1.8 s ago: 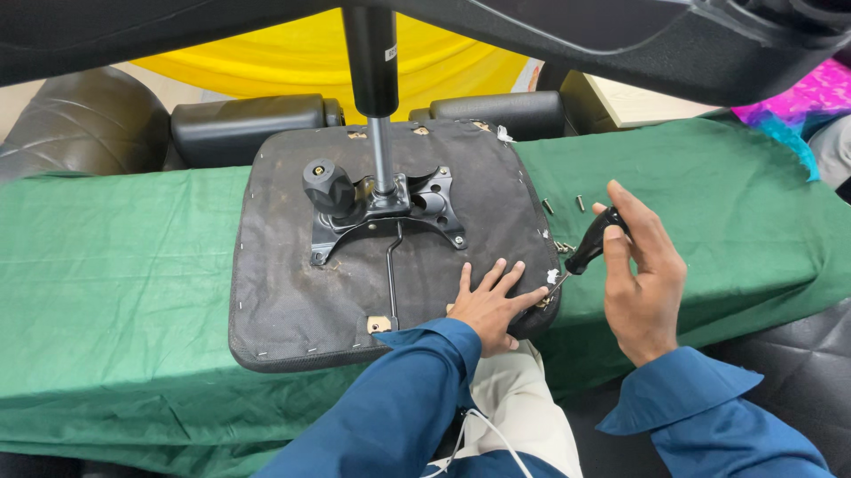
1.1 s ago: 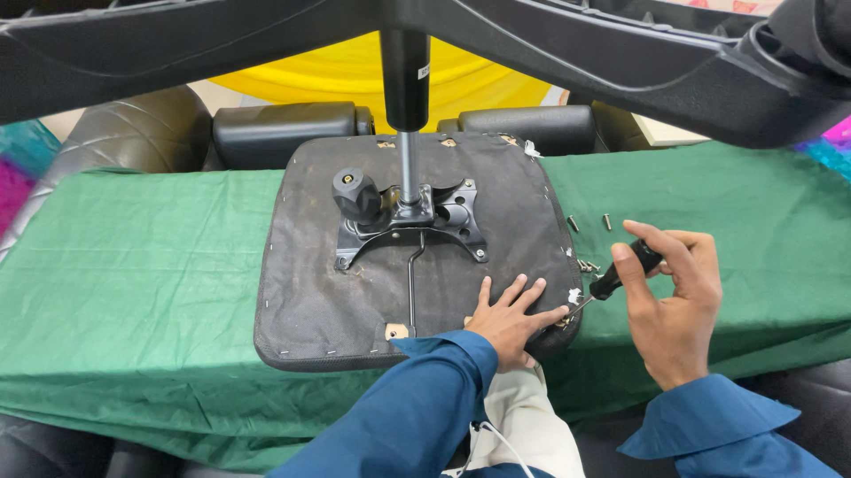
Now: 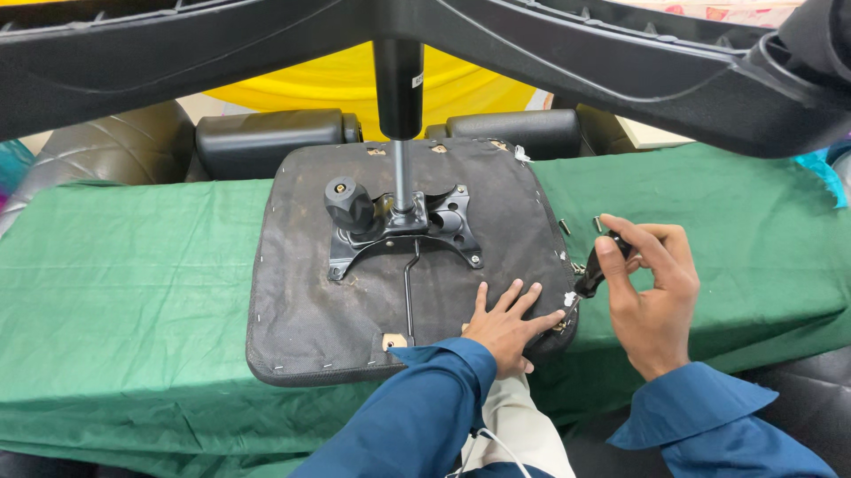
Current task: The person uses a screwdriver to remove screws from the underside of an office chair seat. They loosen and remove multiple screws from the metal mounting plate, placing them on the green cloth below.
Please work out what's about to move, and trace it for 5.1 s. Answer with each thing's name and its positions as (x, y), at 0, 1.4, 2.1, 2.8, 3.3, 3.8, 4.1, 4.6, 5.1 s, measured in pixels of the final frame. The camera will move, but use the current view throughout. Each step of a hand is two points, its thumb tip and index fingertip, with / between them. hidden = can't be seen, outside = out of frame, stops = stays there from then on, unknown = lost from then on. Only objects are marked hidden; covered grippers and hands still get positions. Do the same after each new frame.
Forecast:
black-handled screwdriver: (593, 276) (593, 285) (603, 285) (603, 290) (602, 287) (596, 290) (595, 288) (589, 285) (596, 283)
right hand: (604, 244)/(605, 217) (595, 246)/(599, 223) (628, 257)/(622, 226) (613, 259)/(622, 233) (615, 253)/(622, 229) (608, 254)/(615, 231) (625, 259)/(617, 230) (604, 261)/(615, 224) (626, 264)/(621, 225)

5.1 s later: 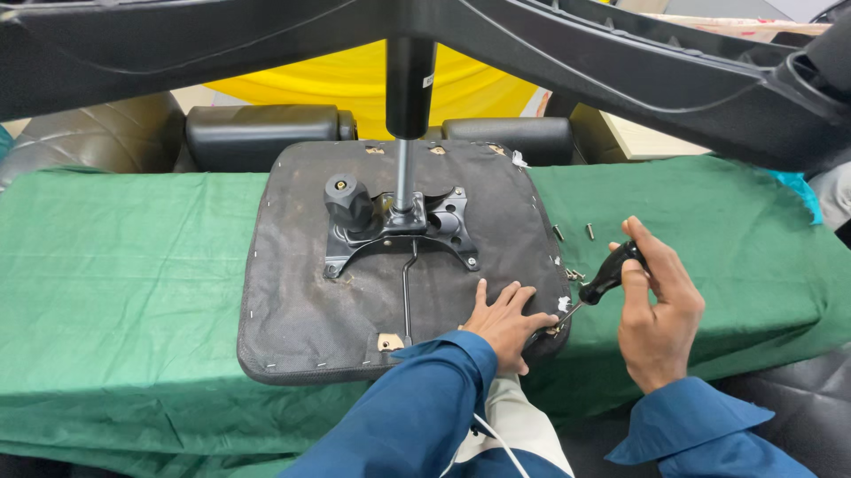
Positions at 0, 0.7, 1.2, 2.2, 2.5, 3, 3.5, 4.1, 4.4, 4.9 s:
right hand: (632, 263)/(629, 224) (633, 264)/(637, 230) (628, 268)/(631, 232) (638, 266)/(636, 234) (627, 258)/(633, 235) (627, 266)/(633, 233) (636, 265)/(644, 235) (629, 269)/(641, 235) (619, 262)/(630, 232) (612, 266)/(628, 235)

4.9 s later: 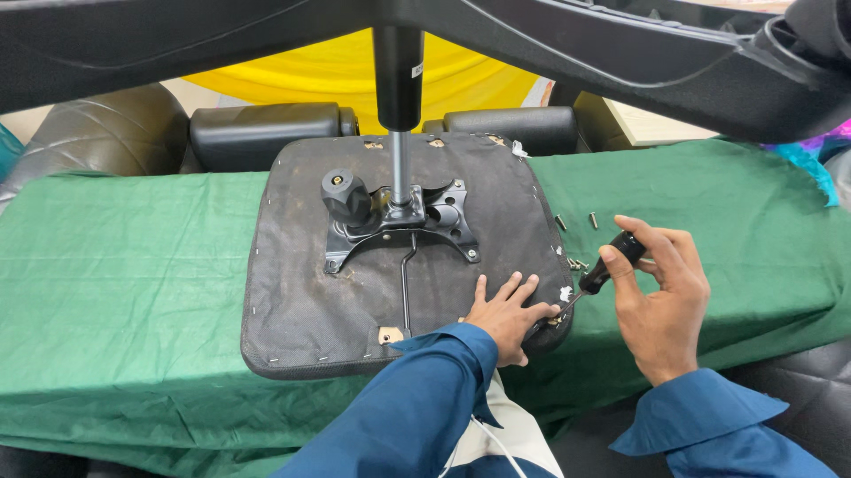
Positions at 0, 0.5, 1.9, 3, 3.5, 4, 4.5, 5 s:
black-handled screwdriver: (598, 274) (603, 282) (665, 243) (623, 258) stops
long silver screw: (560, 223) (560, 223) (560, 223) (560, 223) (564, 213) (567, 197) (529, 220) (503, 279)
left hand: (519, 366)/(557, 312) (519, 367)/(557, 313) (431, 275)/(427, 250) (452, 282)/(457, 257) (453, 278)/(457, 255) (448, 281)/(452, 259) (443, 285)/(451, 260) (441, 277)/(451, 248)
right hand: (606, 250)/(620, 218) (616, 254)/(631, 223) (690, 245)/(683, 248) (573, 228)/(565, 201) (579, 236)/(570, 222) (590, 203)/(592, 196) (541, 225)/(539, 217) (506, 265)/(503, 257)

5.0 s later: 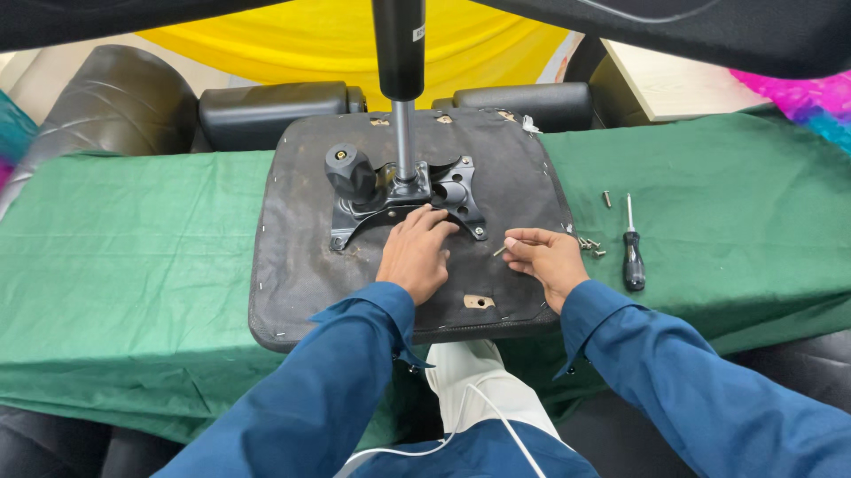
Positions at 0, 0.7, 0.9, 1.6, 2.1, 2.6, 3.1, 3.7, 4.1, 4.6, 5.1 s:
long silver screw: (501, 250) (482, 301) (477, 300) (480, 296) (486, 302) (488, 305) (487, 305) (492, 287) (393, 261) (383, 308) (389, 312)
small silver screw: hidden hidden hidden hidden hidden (601, 254) (593, 255) (524, 236) (499, 262) stops
left hand: (443, 256)/(454, 226) (445, 277)/(446, 237) (474, 296)/(485, 249) (484, 304)/(479, 274) (488, 303)/(481, 279) (488, 306)/(483, 281) (493, 307)/(484, 280) (498, 288)/(493, 261) (402, 264)/(390, 232) (381, 312)/(382, 276) (385, 315)/(389, 271)
right hand: (511, 245)/(508, 237) (487, 297)/(483, 286) (488, 302)/(487, 289) (488, 287)/(492, 283) (602, 247)/(608, 244) (604, 260)/(609, 245) (593, 258)/(600, 252) (535, 237)/(528, 232) (509, 268)/(501, 263) stops

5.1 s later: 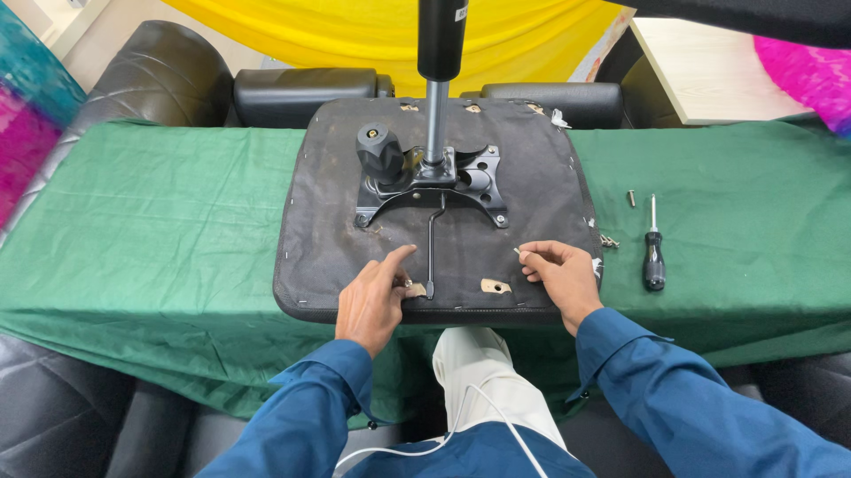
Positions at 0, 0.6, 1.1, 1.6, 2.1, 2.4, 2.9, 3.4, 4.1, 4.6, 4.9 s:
black-handled screwdriver: (653, 243) (653, 243) (653, 243) (653, 243) (653, 243) (653, 243) (653, 243) (653, 247) (664, 235) (650, 220) (580, 251)
small silver screw: (517, 251) (516, 252) (516, 254) (504, 265) (495, 283) (495, 287) hidden hidden hidden hidden (506, 291)
left hand: (403, 289)/(410, 247) (410, 293)/(401, 243) (413, 294)/(406, 244) (417, 293)/(408, 253) (418, 300)/(403, 249) (400, 306)/(403, 242) (505, 262)/(514, 228) (521, 307)/(514, 295) (518, 304)/(516, 297) (510, 301)/(508, 285) (498, 298)/(494, 288)
right hand: (525, 257)/(519, 253) (522, 258)/(518, 254) (523, 259)/(519, 256) (511, 265)/(507, 261) (498, 285)/(494, 282) (498, 289)/(497, 284) (620, 260)/(635, 242) (636, 280)/(669, 256) (672, 239)/(662, 254) (696, 168)/(703, 171) (585, 202)/(600, 192)

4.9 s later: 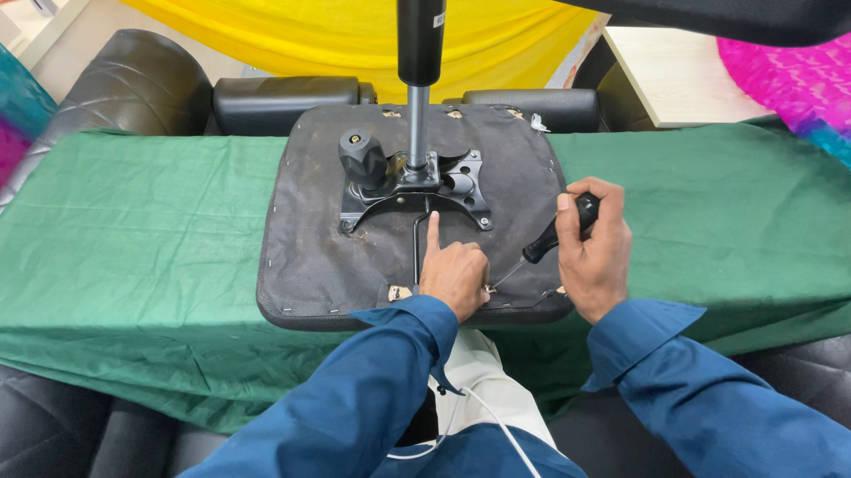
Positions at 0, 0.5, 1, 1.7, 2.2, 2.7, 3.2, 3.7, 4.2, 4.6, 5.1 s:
black-handled screwdriver: (544, 243) (511, 239) (499, 237) (501, 242) (498, 235) (494, 226) (497, 215) (500, 218) (500, 236) (497, 248) (498, 194)
small silver screw: (491, 289) (487, 289) (487, 292) (487, 292) (487, 290) (486, 290) (485, 290) (485, 293) (484, 292) (482, 296) (480, 303)
left hand: (483, 296)/(479, 287) (476, 285)/(478, 287) (474, 285)/(474, 283) (473, 287)/(474, 282) (473, 285)/(473, 282) (476, 288)/(474, 284) (481, 290)/(474, 281) (487, 299)/(474, 285) (478, 292)/(480, 280) (455, 229)/(452, 208) (338, 269)/(327, 257)
right hand: (565, 200)/(579, 190) (525, 214)/(526, 181) (520, 222)/(514, 181) (514, 212)/(519, 185) (514, 212)/(519, 184) (513, 208)/(509, 179) (521, 206)/(512, 170) (520, 219)/(508, 177) (520, 222)/(521, 188) (506, 233)/(516, 181) (534, 151)/(571, 110)

